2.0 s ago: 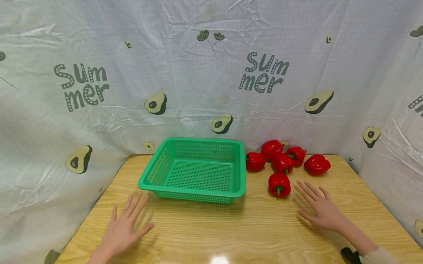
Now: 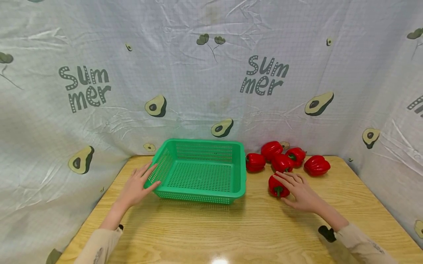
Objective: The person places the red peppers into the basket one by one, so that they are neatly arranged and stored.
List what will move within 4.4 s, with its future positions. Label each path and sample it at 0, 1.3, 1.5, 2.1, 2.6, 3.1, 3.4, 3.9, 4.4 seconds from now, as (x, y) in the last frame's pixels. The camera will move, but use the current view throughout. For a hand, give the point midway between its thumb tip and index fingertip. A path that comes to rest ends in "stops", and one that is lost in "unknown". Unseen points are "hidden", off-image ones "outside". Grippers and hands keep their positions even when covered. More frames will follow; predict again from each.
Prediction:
red bell pepper: (278, 186) (278, 187) (278, 187) (279, 188) (276, 187) (275, 181) (271, 174) (263, 164) (252, 154)
right hand: (275, 188) (273, 190) (273, 190) (273, 190) (271, 191) (269, 181) (265, 175) (257, 164) (246, 153)

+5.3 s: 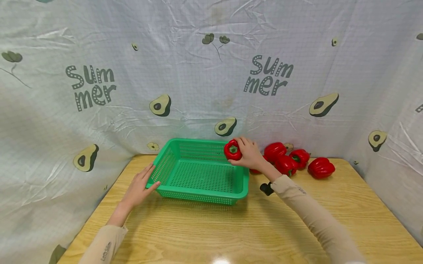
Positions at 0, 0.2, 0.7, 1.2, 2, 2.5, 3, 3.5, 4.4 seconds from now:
red bell pepper: (233, 150) (232, 151) (232, 153) (229, 155) (227, 159) (227, 161) stops
right hand: (228, 150) (227, 150) (226, 153) (224, 155) (221, 160) (220, 160) (221, 160) (224, 158) (238, 162)

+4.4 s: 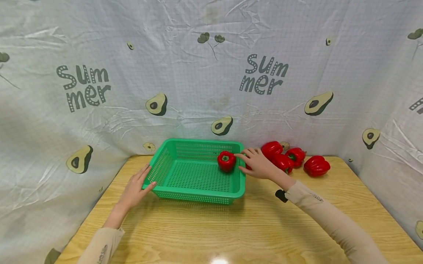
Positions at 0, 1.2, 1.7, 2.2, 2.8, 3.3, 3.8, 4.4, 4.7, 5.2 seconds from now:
red bell pepper: (257, 161) (257, 161) (253, 163) (252, 163) (252, 163) (252, 164) (254, 167) (256, 170) stops
right hand: (234, 162) (251, 160) (248, 161) (247, 163) (246, 163) (247, 164) (249, 166) (251, 169) stops

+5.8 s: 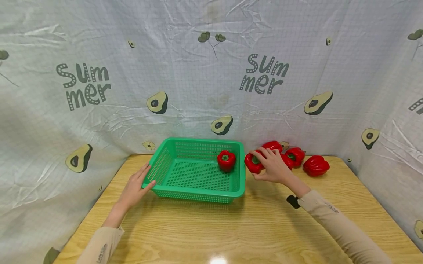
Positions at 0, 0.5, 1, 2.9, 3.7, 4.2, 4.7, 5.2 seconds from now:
red bell pepper: (254, 162) (250, 158) (243, 154) (225, 165) (222, 171) stops
right hand: (248, 163) (242, 159) (234, 157) (216, 169) (216, 175) stops

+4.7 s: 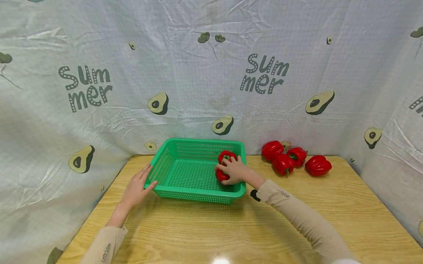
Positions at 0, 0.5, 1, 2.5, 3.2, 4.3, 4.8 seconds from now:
right hand: (216, 176) (217, 175) (221, 172) (264, 171) (280, 168) (276, 166) (277, 165)

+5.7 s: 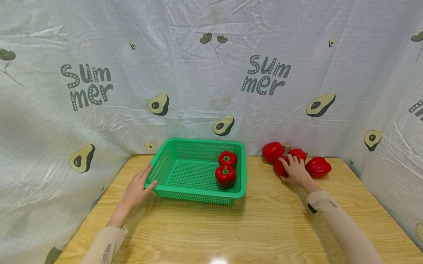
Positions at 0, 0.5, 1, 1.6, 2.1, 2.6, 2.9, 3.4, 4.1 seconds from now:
red bell pepper: (282, 166) (283, 168) (282, 166) (273, 164) (258, 155) (238, 149) (227, 145) (212, 139) (207, 149)
right hand: (277, 168) (277, 168) (274, 166) (263, 164) (248, 156) (227, 154) (217, 146) (204, 136) (198, 146)

